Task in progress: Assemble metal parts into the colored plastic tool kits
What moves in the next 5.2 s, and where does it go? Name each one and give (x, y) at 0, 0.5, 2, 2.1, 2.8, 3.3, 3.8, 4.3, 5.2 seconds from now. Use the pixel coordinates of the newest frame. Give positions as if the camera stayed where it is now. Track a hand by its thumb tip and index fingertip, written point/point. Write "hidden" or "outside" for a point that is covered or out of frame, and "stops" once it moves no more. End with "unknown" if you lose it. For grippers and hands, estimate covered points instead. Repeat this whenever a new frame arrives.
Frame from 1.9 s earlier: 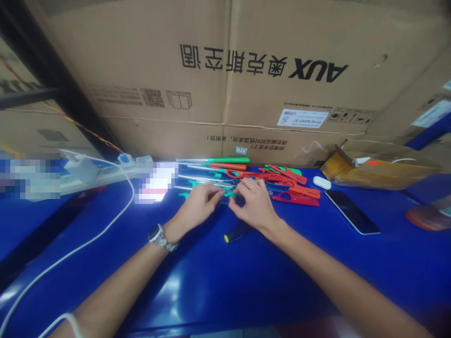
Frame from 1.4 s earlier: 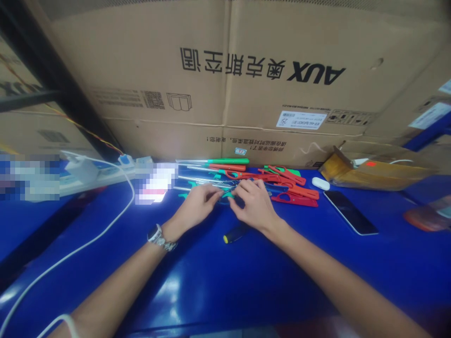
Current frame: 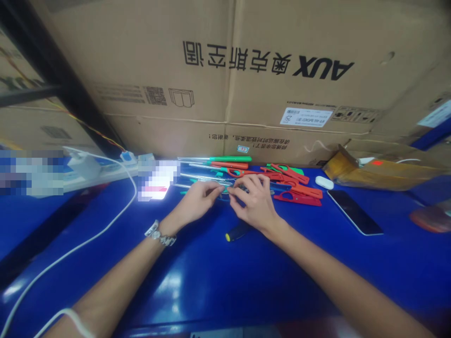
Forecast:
blue utility lighter with metal tube: (225, 193) (228, 195) (229, 200) stops
left hand: (226, 188)/(221, 201) (231, 191)/(228, 199) (231, 203)/(228, 206) (230, 203)/(227, 207) (227, 202)/(223, 208) (228, 202)/(225, 207) (232, 200)/(227, 199) (222, 199)/(221, 199) (220, 199)/(219, 204)
right hand: (233, 193)/(228, 191) (234, 196)/(229, 193) (230, 206)/(229, 188) (236, 203)/(234, 190) (239, 198)/(240, 202) (228, 208)/(229, 195) (229, 205)/(226, 182) (230, 203)/(229, 178) (235, 205)/(234, 179)

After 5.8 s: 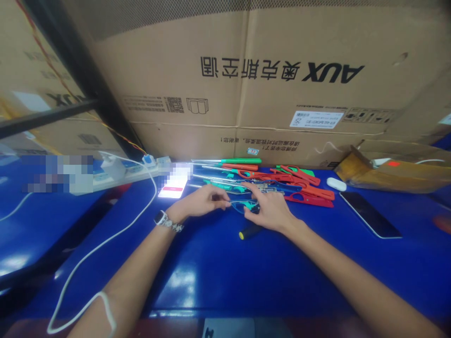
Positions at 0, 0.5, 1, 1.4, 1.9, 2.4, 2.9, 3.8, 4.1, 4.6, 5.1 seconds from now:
blue plastic casing half: hidden hidden hidden hidden hidden hidden hidden (242, 194) (241, 198) (240, 204) (245, 197)
left hand: (232, 205)/(230, 207) (233, 204)/(230, 206) (233, 197)/(231, 192) (234, 191)/(225, 201) (232, 203)/(235, 199) (234, 201)/(236, 195) (255, 189)/(254, 188) (238, 188)/(235, 185) (236, 201)/(233, 198) (233, 222)/(227, 215) (238, 198)/(235, 193)
right hand: (247, 206)/(243, 183) (247, 205)/(243, 183) (249, 202)/(247, 181) (246, 202)/(246, 184) (242, 204)/(244, 199) (275, 183)/(271, 177) (283, 181)/(282, 182) (252, 192)/(246, 190) (250, 202)/(247, 196) (246, 214)/(248, 211) (251, 203)/(246, 198)

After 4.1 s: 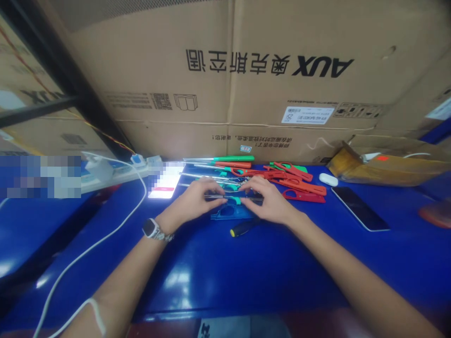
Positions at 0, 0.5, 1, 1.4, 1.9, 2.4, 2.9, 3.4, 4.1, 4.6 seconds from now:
blue utility lighter with metal tube: (227, 212) (227, 203) (229, 200) (229, 200) (229, 200) (228, 200) (227, 201) (227, 202) (228, 205) (230, 206)
blue plastic casing half: (233, 197) (232, 203) (237, 196) (236, 194) (239, 193) (240, 199) (237, 202) (239, 202) (238, 206) (240, 206)
left hand: (228, 200)/(225, 197) (225, 221)/(220, 215) (229, 198)/(226, 192) (222, 202)/(224, 189) (221, 186)/(221, 186) (216, 198)/(220, 199) (214, 200)/(221, 200) (215, 202)/(221, 203) (224, 197)/(220, 202) (233, 208)/(228, 205)
right hand: (242, 201)/(239, 195) (239, 213)/(240, 210) (242, 202)/(237, 197) (247, 197)/(241, 193) (243, 203)/(239, 189) (243, 207)/(238, 192) (241, 211)/(233, 197) (241, 212)/(234, 198) (240, 215)/(234, 201) (242, 211)/(235, 201)

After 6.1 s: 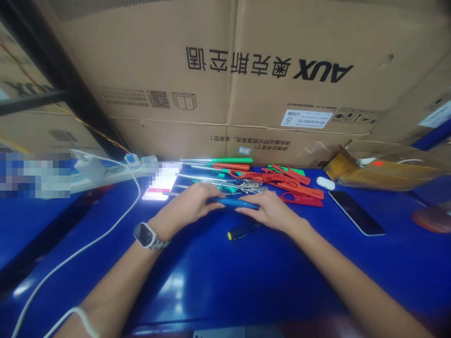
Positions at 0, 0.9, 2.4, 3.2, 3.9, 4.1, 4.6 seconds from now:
blue utility lighter with metal tube: (227, 202) (227, 194) (223, 178) (233, 195) stops
blue plastic casing half: (236, 203) (236, 199) (234, 188) hidden hidden hidden hidden
left hand: (225, 206)/(227, 200) (219, 197)/(222, 190) (225, 170)/(229, 175) (232, 202)/(229, 203) (234, 201)/(229, 207) stops
right hand: (238, 210)/(235, 208) (239, 207)/(251, 209) (226, 191)/(227, 201) (235, 185)/(241, 200) (239, 182)/(244, 208) (236, 183)/(244, 208) (236, 187)/(237, 193)

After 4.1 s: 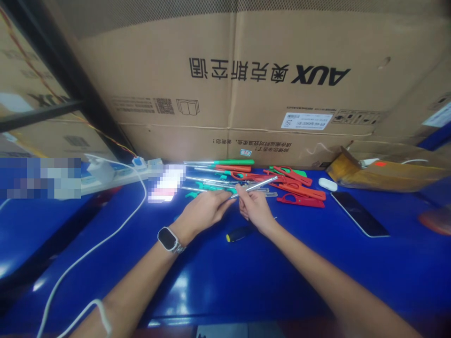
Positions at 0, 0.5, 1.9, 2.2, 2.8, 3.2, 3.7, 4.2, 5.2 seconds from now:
blue utility lighter with metal tube: (235, 195) (233, 195) (219, 197) (219, 200) (224, 199) (223, 201) (224, 198) (233, 190) (230, 182)
blue plastic casing half: hidden hidden hidden hidden hidden hidden hidden (226, 192) (238, 189)
small green plastic collar: hidden hidden (264, 176) (258, 181) (243, 190) (225, 200) hidden hidden (226, 174)
left hand: (234, 202)/(230, 207) (232, 201)/(232, 208) (225, 200)/(219, 207) (226, 201)/(219, 209) (230, 201)/(226, 207) (227, 204)/(230, 189) (230, 205)/(232, 189) (229, 198)/(226, 198) (223, 196)/(207, 212)
right hand: (237, 184)/(245, 208) (237, 188)/(238, 194) (266, 171)/(255, 174) (260, 176)/(259, 177) (243, 190)/(245, 185) (225, 201)/(227, 196) (224, 199)/(230, 197) (237, 185)/(239, 189) (232, 195)/(231, 189)

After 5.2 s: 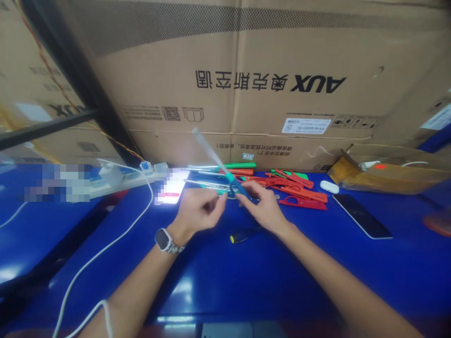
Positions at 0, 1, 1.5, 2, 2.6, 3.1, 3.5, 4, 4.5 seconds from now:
blue utility lighter with metal tube: (234, 184) (223, 212) (223, 212) (223, 212) (219, 207) stops
blue plastic casing half: (241, 191) (233, 212) (239, 211) (239, 211) (233, 205) stops
black and yellow screwdriver: (244, 235) (242, 233) (246, 176) (255, 176) (251, 163) (254, 165) (266, 176) (266, 176) (266, 172)
left hand: (227, 197)/(212, 213) (222, 208)/(228, 206) (231, 199)/(235, 190) (236, 196)/(238, 191) (231, 213)/(229, 204) (231, 199)/(228, 196) (235, 199)/(232, 199) (232, 198)/(232, 202) (239, 201)/(239, 201)
right hand: (236, 196)/(235, 191) (251, 241)/(242, 232) (245, 188)/(247, 176) (239, 175)/(240, 180) (240, 162)/(242, 168) (241, 162)/(243, 168) (250, 173)/(249, 180) stops

